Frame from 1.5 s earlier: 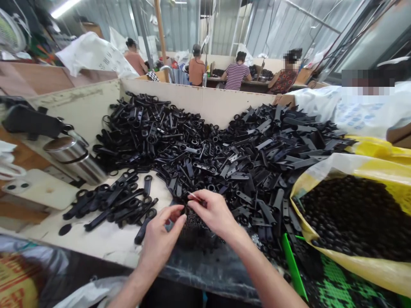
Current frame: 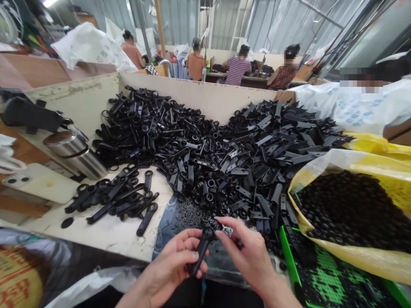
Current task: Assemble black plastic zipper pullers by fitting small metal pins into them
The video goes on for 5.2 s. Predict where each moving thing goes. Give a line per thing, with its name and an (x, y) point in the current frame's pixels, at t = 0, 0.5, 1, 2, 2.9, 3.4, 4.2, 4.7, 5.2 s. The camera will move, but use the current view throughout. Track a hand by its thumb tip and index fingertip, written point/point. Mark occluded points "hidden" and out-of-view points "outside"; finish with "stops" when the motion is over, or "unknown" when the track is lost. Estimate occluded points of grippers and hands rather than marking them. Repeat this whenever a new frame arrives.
black plastic puller with ring end: (201, 251) (203, 259) (203, 263) (201, 278) (205, 278) (205, 286) (205, 295) (204, 298) (204, 301)
round black plastic cap: (214, 225) (210, 250) (208, 257) hidden hidden hidden hidden hidden hidden
small metal pin: hidden hidden hidden (217, 296) hidden hidden (239, 283) (239, 281) (240, 284)
left hand: (203, 257)/(201, 238) (208, 279)/(214, 252) (209, 268)/(214, 266) (207, 288)/(212, 286) (211, 289)/(215, 283) (210, 293)/(215, 290) (213, 300)/(217, 293) (215, 303)/(221, 299) (215, 297)/(224, 298)
right hand: (220, 232)/(217, 221) (213, 257)/(210, 258) (219, 266)/(210, 265) (223, 277)/(206, 271) (216, 274)/(206, 257) (212, 281)/(201, 269) (217, 288)/(205, 276) (217, 290)/(205, 278) (217, 290)/(206, 282)

